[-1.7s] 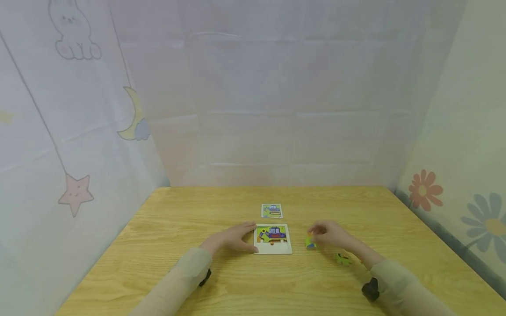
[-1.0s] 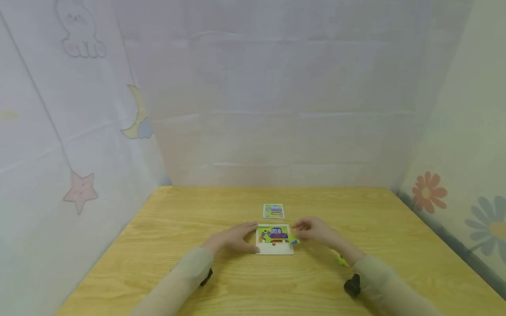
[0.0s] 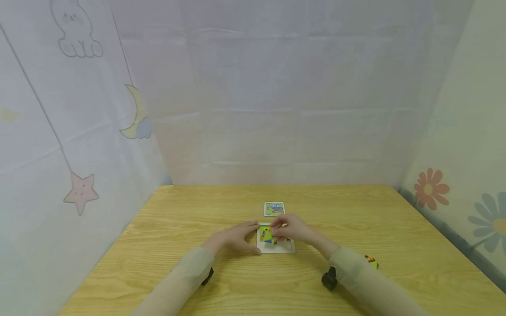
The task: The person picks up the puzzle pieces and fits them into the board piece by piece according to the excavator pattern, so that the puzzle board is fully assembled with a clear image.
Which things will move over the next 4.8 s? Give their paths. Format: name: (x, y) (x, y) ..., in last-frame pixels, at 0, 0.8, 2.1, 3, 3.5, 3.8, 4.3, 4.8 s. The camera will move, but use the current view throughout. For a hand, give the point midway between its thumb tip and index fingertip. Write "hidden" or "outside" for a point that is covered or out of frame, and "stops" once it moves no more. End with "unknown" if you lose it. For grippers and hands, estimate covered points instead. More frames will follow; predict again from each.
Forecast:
right hand: (265, 231) (261, 236) (259, 242) stops

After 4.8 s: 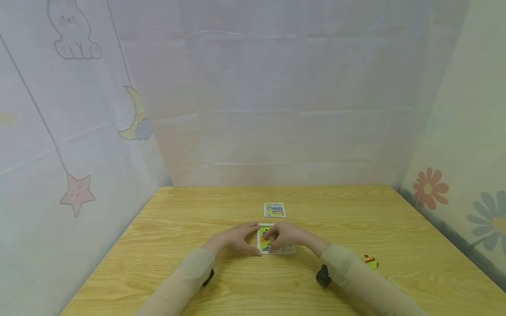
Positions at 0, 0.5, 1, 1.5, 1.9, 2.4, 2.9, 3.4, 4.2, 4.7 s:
right hand: (260, 246) (259, 246) (259, 248) (264, 242) (274, 236) (291, 229) (307, 233) (322, 241) (337, 252) (340, 256)

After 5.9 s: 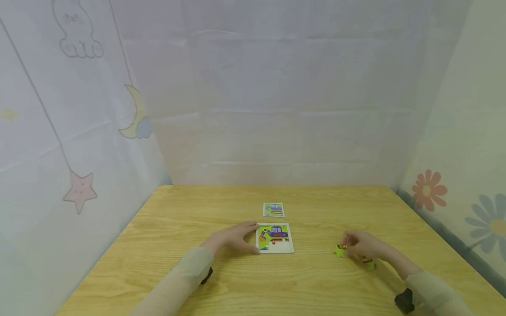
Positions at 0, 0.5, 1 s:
mostly green puzzle piece: (340, 250) (333, 241) (319, 237)
right hand: (336, 249) (326, 237) (315, 233)

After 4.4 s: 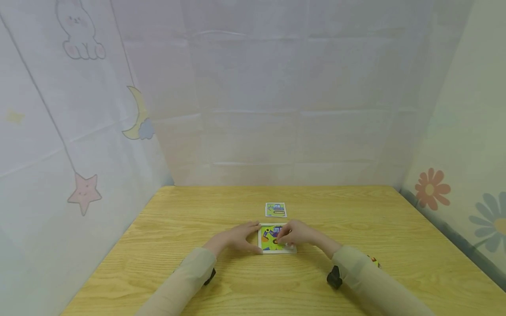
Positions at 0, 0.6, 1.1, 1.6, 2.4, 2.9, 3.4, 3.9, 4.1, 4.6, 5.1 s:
right hand: (271, 242) (273, 245) (271, 244) (272, 244) (283, 233) (300, 227) (320, 227) (340, 234) (346, 238) (355, 248) (361, 258)

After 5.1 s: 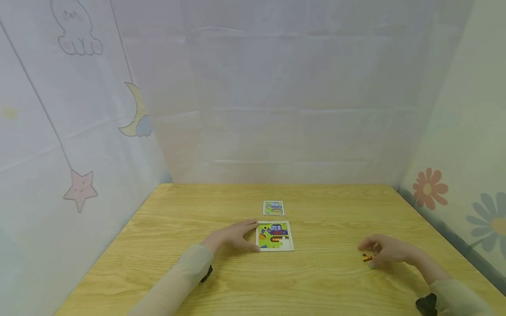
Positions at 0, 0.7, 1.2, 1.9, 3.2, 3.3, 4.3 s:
green and red puzzle piece: (368, 258) (363, 253) (363, 253) (361, 243) (331, 231) (327, 230) (295, 229)
right hand: (358, 257) (354, 254) (353, 255) (351, 246) (326, 226) (323, 225) (292, 226)

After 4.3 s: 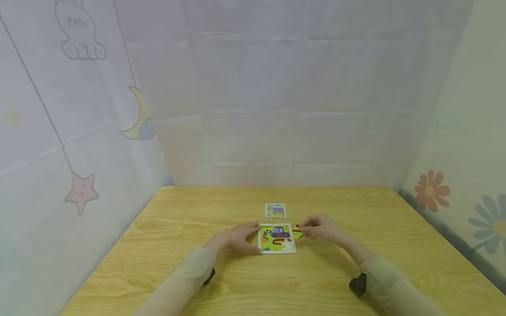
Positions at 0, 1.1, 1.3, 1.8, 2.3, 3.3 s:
green and red puzzle piece: (297, 232) (287, 245) stops
right hand: (294, 229) (283, 240) (283, 240) (279, 243) (278, 246) (280, 247)

